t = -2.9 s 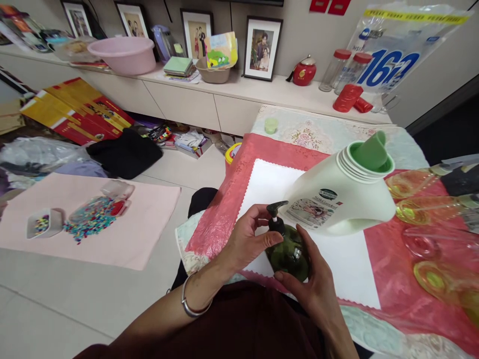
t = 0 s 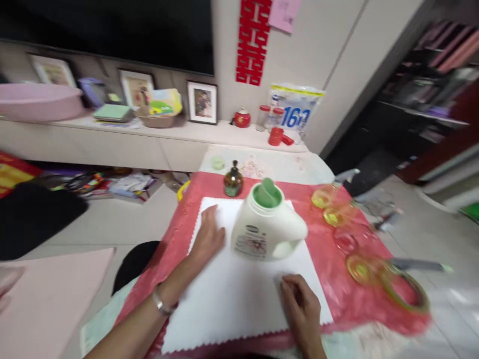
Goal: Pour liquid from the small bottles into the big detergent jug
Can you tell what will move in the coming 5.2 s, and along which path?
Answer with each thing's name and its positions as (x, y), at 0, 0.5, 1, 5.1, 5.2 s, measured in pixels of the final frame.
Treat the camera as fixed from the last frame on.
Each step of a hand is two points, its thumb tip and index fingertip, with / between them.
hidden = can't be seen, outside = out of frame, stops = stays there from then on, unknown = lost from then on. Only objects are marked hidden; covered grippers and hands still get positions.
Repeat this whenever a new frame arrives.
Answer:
clear yellow spray bottle: (365, 269) (379, 277) (378, 279) (349, 260) (348, 236)
gray and pale green spray head: (419, 265) (430, 271) (443, 277) (172, 267) (169, 267)
left hand: (224, 229)/(220, 207) (221, 266)/(222, 245) (220, 265)/(223, 246) (211, 258)/(217, 250) (211, 260)/(217, 249)
right hand: (287, 284)/(286, 286) (374, 280)/(411, 287) (361, 269)/(390, 268) (335, 265)/(353, 223) (329, 248)/(349, 201)

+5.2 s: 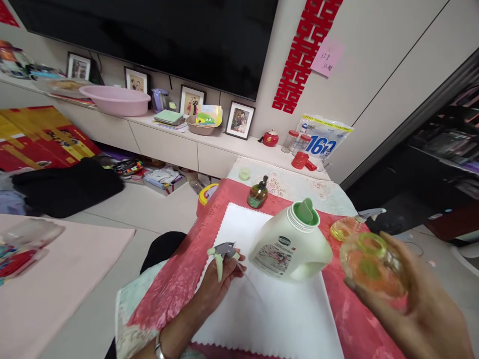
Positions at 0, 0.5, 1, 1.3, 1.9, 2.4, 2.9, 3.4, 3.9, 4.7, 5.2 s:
clear yellow spray bottle: (372, 265) (351, 221) (345, 214) (342, 210) (345, 205) (345, 204) (345, 203) (343, 202) (342, 200) (341, 198) (338, 196)
right hand: (353, 271)/(375, 234) (349, 228)/(357, 195) (359, 223)/(348, 192) (359, 216)/(346, 189) (359, 211)/(349, 188) (364, 208)/(351, 187) (367, 207)/(349, 187) (366, 206)/(344, 187) (372, 209)/(344, 184) (368, 206)/(343, 183) (368, 200)/(338, 182)

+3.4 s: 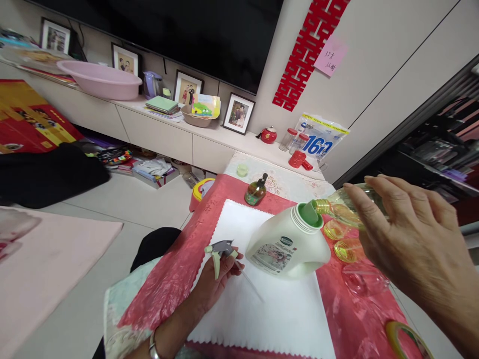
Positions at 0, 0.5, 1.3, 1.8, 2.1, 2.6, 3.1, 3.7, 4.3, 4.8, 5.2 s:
clear yellow spray bottle: (349, 205) (348, 203) (348, 201) (346, 200) (345, 199) (346, 198) (315, 264) (289, 319) (270, 319) (270, 320) (269, 323)
gray and pale green spray head: (221, 247) (221, 247) (221, 247) (221, 247) (221, 247) (220, 248) (220, 249) (205, 247) (230, 278) (232, 284) (231, 283)
left hand: (235, 256)/(237, 251) (235, 256)/(237, 251) (235, 257)/(236, 251) (235, 257)/(237, 251) (235, 256)/(237, 251) (235, 256)/(236, 250) (234, 255)/(236, 250) (223, 250)/(223, 245) (252, 292)/(249, 273) (254, 303)/(254, 284) (253, 302)/(251, 282)

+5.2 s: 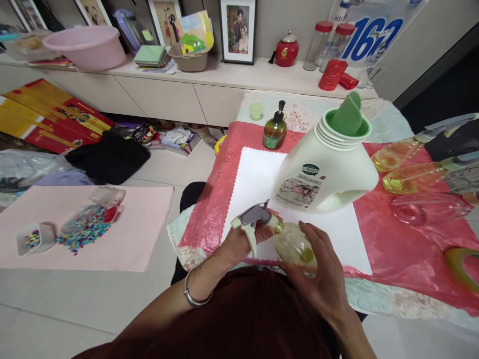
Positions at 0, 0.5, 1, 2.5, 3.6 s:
clear yellow spray bottle: (295, 246) (293, 246) (284, 249) (275, 242) (272, 234)
gray and pale green spray head: (252, 216) (253, 218) (254, 209) (247, 192) (238, 192)
left hand: (275, 230)/(274, 215) (276, 232)/(277, 219) (271, 226)/(277, 212) (261, 207)/(263, 199) (254, 205)/(255, 197)
right hand: (287, 256)/(300, 224) (285, 255)/(298, 223) (278, 265)/(290, 226) (300, 240)/(273, 228) (299, 241)/(269, 231)

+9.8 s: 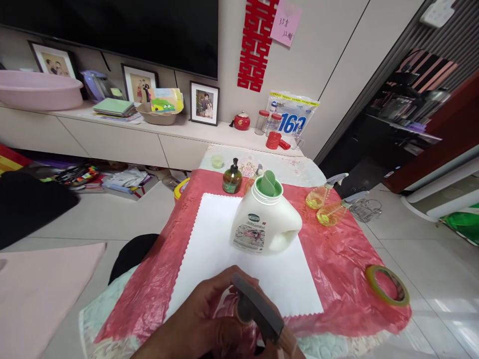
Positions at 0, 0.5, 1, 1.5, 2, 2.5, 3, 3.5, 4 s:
clear pink spray bottle: hidden (235, 321) (238, 326) (267, 311) (287, 255) (311, 189) (306, 179) (305, 178) (303, 176)
gray and pink spray head: (257, 307) (252, 293) (190, 239) (182, 218) (208, 237) stops
left hand: (247, 338)/(256, 296) (246, 342)/(247, 297) (191, 272)/(207, 248) (187, 234)/(190, 219) (212, 248)/(216, 238) stops

